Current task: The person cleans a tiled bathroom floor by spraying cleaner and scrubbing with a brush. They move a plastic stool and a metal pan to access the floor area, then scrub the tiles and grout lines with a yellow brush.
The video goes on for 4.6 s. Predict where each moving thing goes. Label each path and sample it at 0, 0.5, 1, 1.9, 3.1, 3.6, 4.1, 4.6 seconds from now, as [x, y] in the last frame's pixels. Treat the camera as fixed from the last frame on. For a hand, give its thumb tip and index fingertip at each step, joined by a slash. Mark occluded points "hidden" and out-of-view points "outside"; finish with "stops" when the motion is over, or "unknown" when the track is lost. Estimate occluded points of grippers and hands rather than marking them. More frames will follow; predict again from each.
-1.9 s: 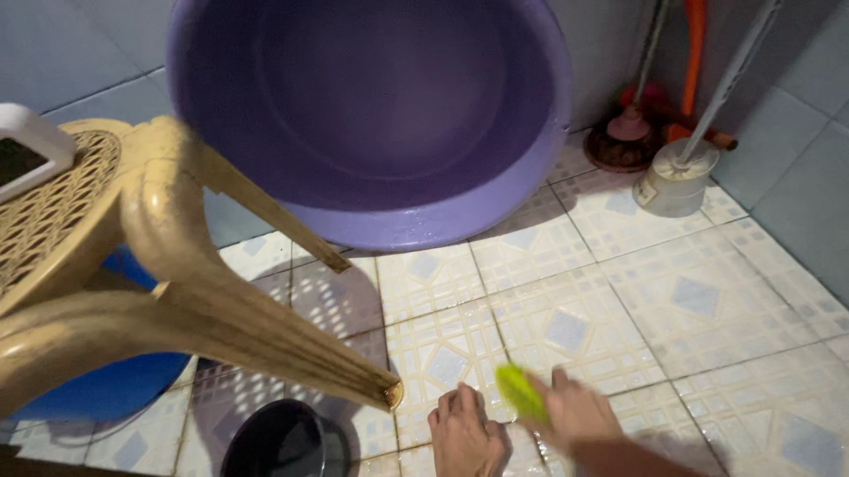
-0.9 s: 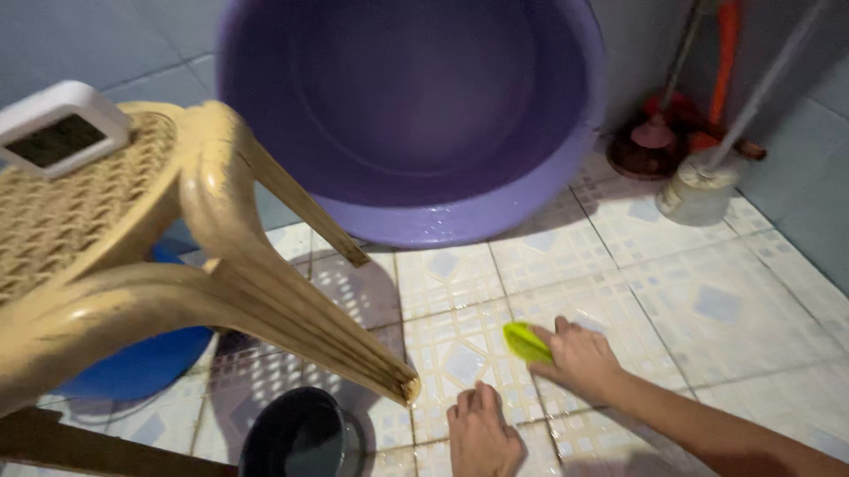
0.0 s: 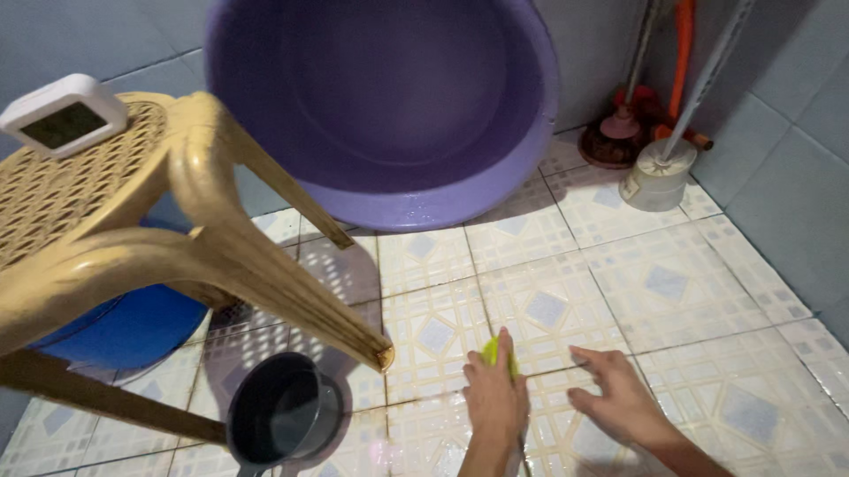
yellow scrub brush: [499, 356] [475, 294] [487, 342] [492, 354] [472, 274] [491, 348] [459, 249] [499, 351]
left hand: [524, 380]/[497, 331] [478, 308]/[482, 286] [507, 354]/[489, 325] [516, 367]/[499, 340] [487, 280]/[478, 273] [513, 368]/[498, 343] [476, 259]/[465, 249] [508, 377]/[507, 354]
right hand: [571, 396]/[575, 351] [563, 362]/[566, 329] [553, 355]/[555, 322] [556, 344]/[561, 313] [565, 353]/[570, 323] [561, 352]/[564, 319] [565, 356]/[569, 324] [577, 360]/[576, 326]

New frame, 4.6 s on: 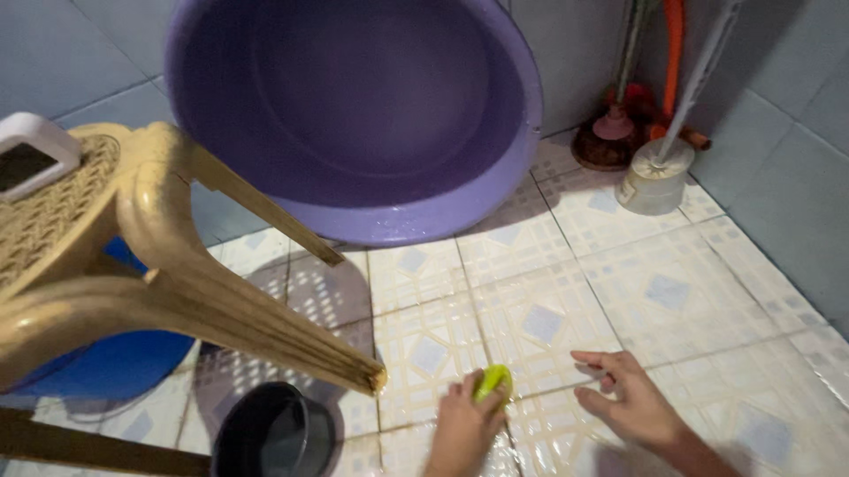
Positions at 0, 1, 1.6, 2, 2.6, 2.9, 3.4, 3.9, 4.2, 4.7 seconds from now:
yellow scrub brush: [494, 384] [529, 393] [565, 372] [571, 382] [647, 359] [656, 364] [571, 255] [612, 341] [578, 264] [637, 376]
left hand: [504, 413]/[502, 387] [521, 425]/[541, 404] [560, 406]/[582, 382] [566, 412]/[584, 390] [623, 357]/[625, 335] [493, 359]/[472, 336] [450, 365]/[430, 336] [460, 358]/[444, 335] [463, 348]/[451, 343] [478, 353]/[449, 349]
right hand: [578, 393]/[575, 355] [643, 377]/[646, 346] [630, 377]/[629, 346] [667, 370]/[670, 342] [644, 376]/[651, 338] [647, 399]/[647, 350] [570, 280]/[582, 233] [609, 368]/[623, 314] [577, 288]/[586, 242] [636, 409]/[648, 351]

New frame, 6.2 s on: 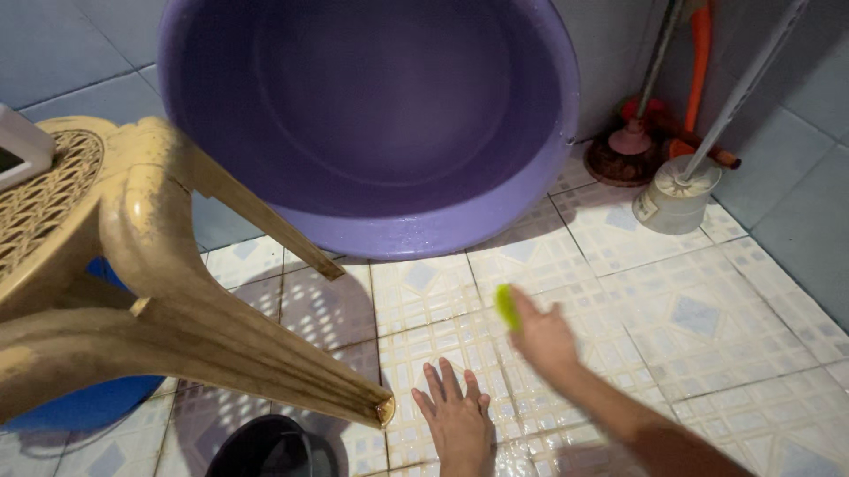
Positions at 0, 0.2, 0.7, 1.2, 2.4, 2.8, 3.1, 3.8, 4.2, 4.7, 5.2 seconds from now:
yellow scrub brush: [508, 309] [587, 284] [507, 326] [520, 341] [500, 305] [546, 441] [504, 332] [530, 354] [544, 381] [630, 377] [613, 380]
left hand: [486, 398]/[469, 372] [486, 396]/[470, 374] [487, 397]/[468, 373] [490, 398]/[473, 371] [478, 417]/[453, 395] [478, 418]/[452, 397] [477, 418]/[452, 397] [489, 414]/[457, 397] [490, 413]/[458, 399] [494, 431]/[471, 415] [491, 432]/[473, 422]
right hand: [512, 337]/[514, 284] [586, 312]/[605, 260] [516, 352]/[514, 304] [524, 369]/[526, 318] [503, 334]/[505, 283] [558, 470]/[536, 402] [508, 356]/[504, 303] [539, 382]/[530, 325] [553, 414]/[545, 350] [633, 416]/[642, 353] [616, 413]/[620, 348]

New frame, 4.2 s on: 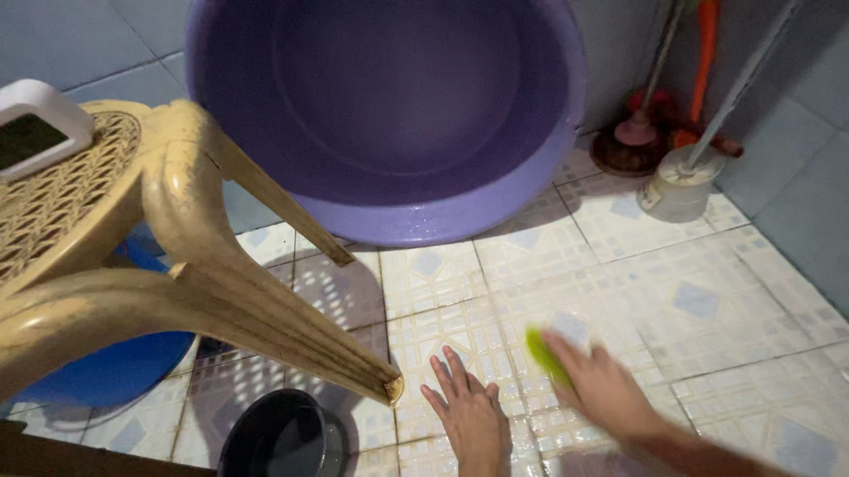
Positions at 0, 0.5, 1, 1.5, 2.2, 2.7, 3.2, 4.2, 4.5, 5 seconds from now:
yellow scrub brush: [547, 356] [630, 354] [613, 356] [539, 393] [565, 259] [622, 355] [559, 297] [574, 269] [523, 349] [507, 292]
left hand: [495, 386]/[464, 373] [499, 401]/[477, 387] [495, 401]/[478, 394] [507, 405]/[488, 390] [520, 388]/[489, 375] [522, 385]/[481, 373] [516, 392]/[488, 378] [499, 437]/[484, 414] [518, 441]/[505, 416] [512, 442]/[500, 411]
right hand: [554, 388]/[549, 327] [631, 391]/[642, 332] [615, 387]/[621, 325] [551, 429]/[543, 368] [562, 283]/[572, 235] [626, 385]/[628, 329] [564, 322]/[557, 275] [574, 296]/[586, 258] [540, 370]/[527, 321] [507, 318]/[516, 275]

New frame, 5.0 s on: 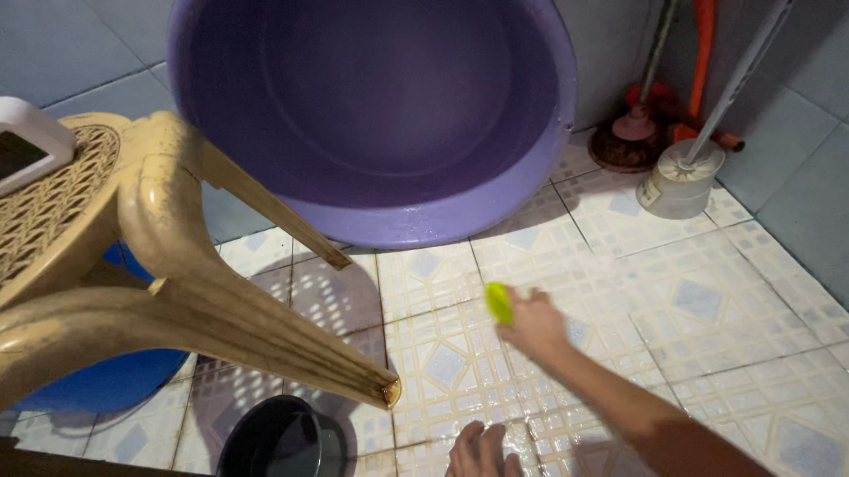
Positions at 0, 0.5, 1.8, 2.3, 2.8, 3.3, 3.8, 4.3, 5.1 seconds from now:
yellow scrub brush: [500, 303] [604, 292] [527, 420] [485, 316] [526, 405] [482, 328] [398, 345] [404, 351] [409, 364]
large purple plastic basin: [374, 86] [374, 86] [374, 86] [374, 86] [374, 86] [374, 86] [374, 86] [374, 86] [477, 94]
left hand: [507, 459]/[494, 426] [506, 455]/[490, 418] [559, 450]/[528, 403] [503, 331]/[491, 306] [550, 442]/[532, 393] [498, 351]/[486, 318] [419, 364]/[402, 333] [421, 372]/[407, 341] [430, 388]/[414, 354]
right hand: [501, 331]/[510, 285] [593, 315]/[616, 287] [576, 432]/[563, 405] [604, 391]/[596, 372] [595, 399]/[590, 379] [592, 411]/[587, 391] [564, 427]/[560, 409] [562, 385]/[552, 331] [607, 195]/[622, 178]

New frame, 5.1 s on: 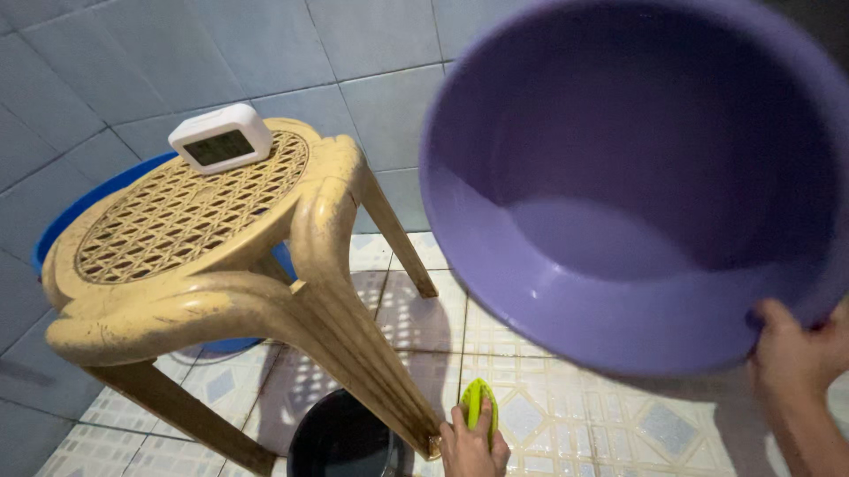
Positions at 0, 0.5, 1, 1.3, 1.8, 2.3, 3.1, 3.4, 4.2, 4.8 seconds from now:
yellow scrub brush: [479, 408] [483, 414] [481, 403] [470, 425] [472, 400] [470, 374] [473, 380] [474, 379] [479, 379] [480, 400]
large purple plastic basin: [643, 183] [410, 162] [369, 160] stops
beige plastic stool: [252, 269] [252, 269] [252, 269] [252, 269] [252, 269] [252, 269] [260, 257] [276, 258] [275, 264] [287, 260]
left hand: [494, 441]/[486, 400] [500, 444]/[494, 409] [496, 436]/[488, 399] [490, 458]/[478, 417] [484, 423]/[469, 389] [487, 423]/[480, 394] [490, 434]/[484, 407] [490, 422]/[482, 400] [472, 421]/[465, 392] [495, 428]/[481, 394]
right hand: [762, 306]/[788, 291] [579, 168]/[583, 158] [483, 173]/[544, 95] [526, 309]/[570, 246] outside/[593, 460] [399, 423]/[411, 351] [405, 381]/[410, 372] [416, 362]/[404, 348] [402, 383]/[423, 373] [572, 349]/[544, 351]

